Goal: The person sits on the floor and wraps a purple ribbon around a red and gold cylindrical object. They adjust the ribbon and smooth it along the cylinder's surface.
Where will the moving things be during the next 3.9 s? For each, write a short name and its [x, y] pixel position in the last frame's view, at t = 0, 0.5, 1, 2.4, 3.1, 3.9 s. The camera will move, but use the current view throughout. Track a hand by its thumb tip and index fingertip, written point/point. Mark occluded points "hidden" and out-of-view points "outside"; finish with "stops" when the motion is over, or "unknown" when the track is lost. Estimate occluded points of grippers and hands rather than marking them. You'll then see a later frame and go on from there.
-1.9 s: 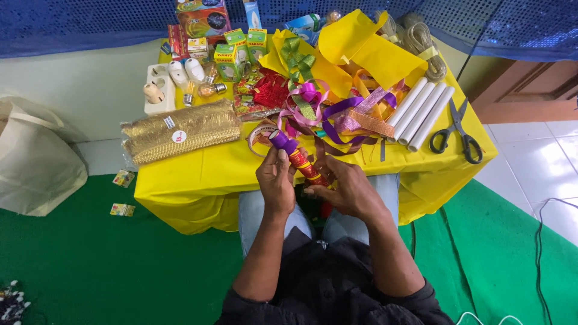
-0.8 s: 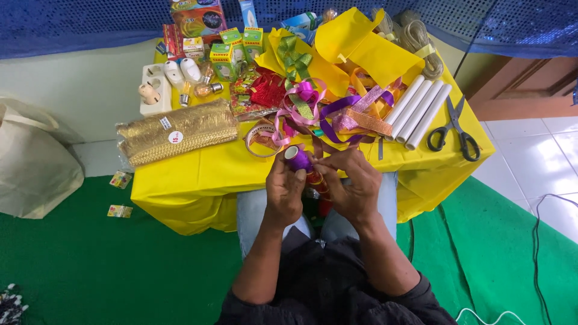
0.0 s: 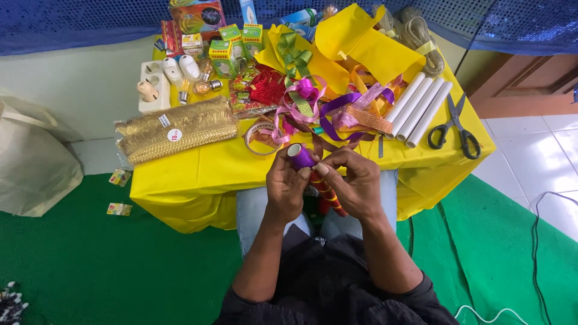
red and gold tube with purple ribbon end: [318, 181] [317, 180] [319, 182] [276, 176] [274, 180] [274, 180]
left hand: [310, 173]/[305, 148] [311, 174]/[304, 151] [305, 167]/[301, 144] [241, 150]/[240, 132] [243, 152]/[244, 134] [242, 152]/[245, 135]
right hand: [321, 166]/[318, 165] [320, 164]/[322, 159] [333, 157]/[331, 156] [366, 148]/[358, 136] [373, 141]/[370, 134] [337, 175]/[333, 167]

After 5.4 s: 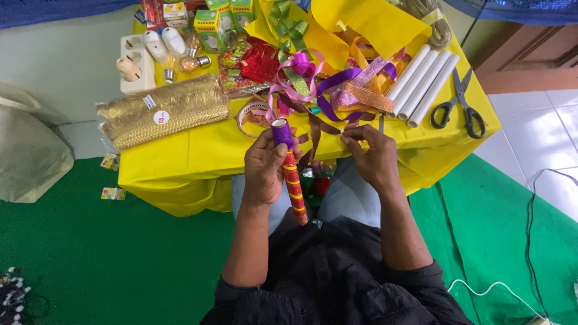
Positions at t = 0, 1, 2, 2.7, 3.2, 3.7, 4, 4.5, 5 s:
red and gold tube with purple ribbon end: [290, 172] [291, 172] [292, 152] [323, 108] [324, 122] [324, 118] [321, 117] [319, 116] [314, 117]
left hand: [285, 149]/[287, 131] [284, 147]/[287, 131] [273, 120]/[274, 107] [300, 95]/[290, 72] [297, 118]/[301, 102] [288, 122]/[288, 118] [285, 125]/[282, 123] [282, 130]/[279, 130] [280, 117]/[272, 116]
right hand: [347, 139]/[344, 132] [336, 157]/[332, 153] [346, 150]/[337, 135] [336, 133]/[326, 104] [340, 141]/[323, 120] [340, 135]/[323, 112] [338, 127]/[318, 104] [330, 123]/[309, 104] [322, 129]/[306, 109]

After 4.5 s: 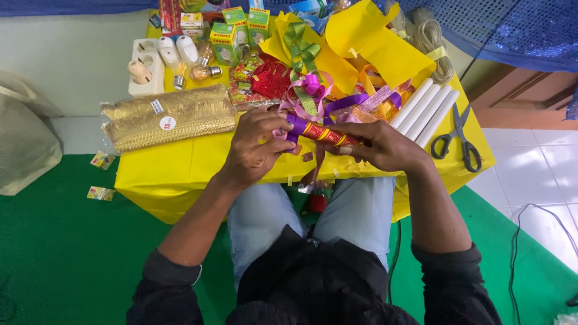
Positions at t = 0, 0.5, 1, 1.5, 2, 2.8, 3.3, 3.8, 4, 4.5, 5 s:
red and gold tube with purple ribbon end: [332, 136] [326, 137] [325, 135] [324, 137] [326, 135] [326, 140] [327, 134] [327, 123] [329, 101] [262, 77] [242, 118]
left hand: [295, 147]/[292, 147] [294, 134]/[286, 132] [293, 130]/[289, 128] [292, 133]/[287, 130] [294, 139]/[291, 127] [293, 149]/[287, 146] [291, 142]/[288, 139] [295, 142]/[308, 123] [291, 141]/[298, 117] [290, 135]/[284, 111] [297, 144]/[283, 121]
right hand: [342, 145]/[323, 124] [333, 149]/[318, 128] [330, 145]/[317, 127] [331, 146]/[317, 132] [331, 143]/[321, 130] [331, 144]/[325, 135] [331, 137]/[325, 127] [333, 121]/[323, 110] [340, 114]/[337, 101] [300, 152]/[304, 133] [298, 145]/[299, 132]

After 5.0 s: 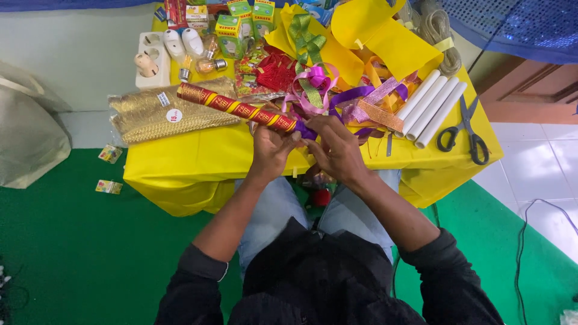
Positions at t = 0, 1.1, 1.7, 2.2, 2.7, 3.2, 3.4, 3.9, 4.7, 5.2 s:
red and gold tube with purple ribbon end: [247, 111] [248, 125] [246, 122] [245, 126] [246, 134] [240, 132] [237, 129] [235, 125] [238, 126] [242, 130]
left hand: [301, 137]/[288, 114] [302, 142]/[289, 122] [301, 142]/[290, 122] [301, 141]/[291, 121] [302, 141]/[292, 127] [298, 141]/[288, 123] [295, 142]/[284, 123] [289, 138]/[276, 123] [292, 139]/[279, 125] [296, 141]/[284, 126]
right hand: [302, 138]/[304, 125] [314, 126]/[310, 126] [310, 134]/[305, 135] [309, 135]/[303, 135] [306, 142]/[301, 138] [305, 142]/[296, 137] [305, 142]/[298, 137] [355, 143]/[350, 140] [343, 168]/[340, 164] [347, 152]/[343, 151]

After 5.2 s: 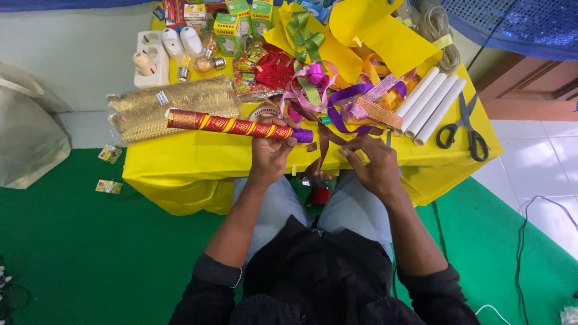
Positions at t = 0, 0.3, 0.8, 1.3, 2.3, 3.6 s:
red and gold tube with purple ribbon end: [241, 127] [246, 127] [253, 129] [255, 134] [256, 134] [260, 136]
left hand: [295, 138]/[283, 124] [299, 141]/[289, 127] [303, 143]/[296, 130] [304, 144]/[297, 131] [307, 147]/[299, 132] [309, 149]/[300, 133]
right hand: [346, 150]/[342, 148] [328, 135]/[325, 133] [320, 134]/[317, 134] [316, 139]/[312, 137] [314, 142]/[311, 140] [314, 144]/[314, 140]

